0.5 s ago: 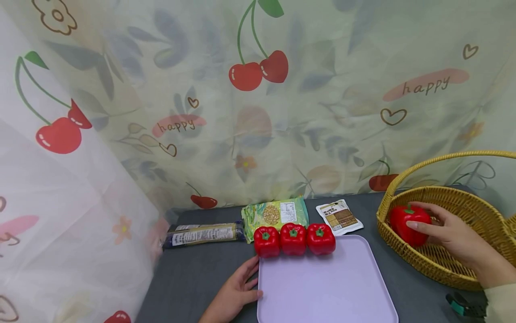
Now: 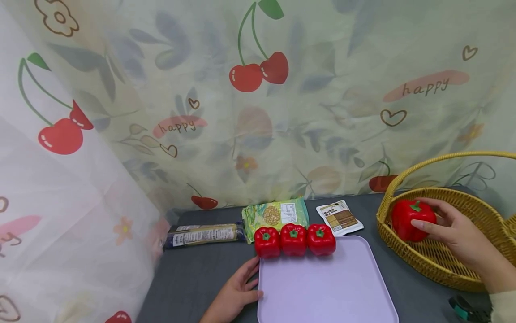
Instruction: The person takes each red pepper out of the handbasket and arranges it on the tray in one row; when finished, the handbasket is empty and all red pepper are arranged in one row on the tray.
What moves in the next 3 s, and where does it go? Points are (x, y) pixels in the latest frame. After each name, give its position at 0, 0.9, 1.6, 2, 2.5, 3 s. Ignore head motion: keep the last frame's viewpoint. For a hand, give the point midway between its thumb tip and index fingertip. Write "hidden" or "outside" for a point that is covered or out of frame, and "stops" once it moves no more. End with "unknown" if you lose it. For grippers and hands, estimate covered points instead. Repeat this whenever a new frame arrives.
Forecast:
red bell pepper: (413, 220) (393, 225) (362, 245) (357, 244) (352, 240) (349, 238)
right hand: (407, 208) (392, 218) (359, 238) (354, 238) (349, 234) (346, 232)

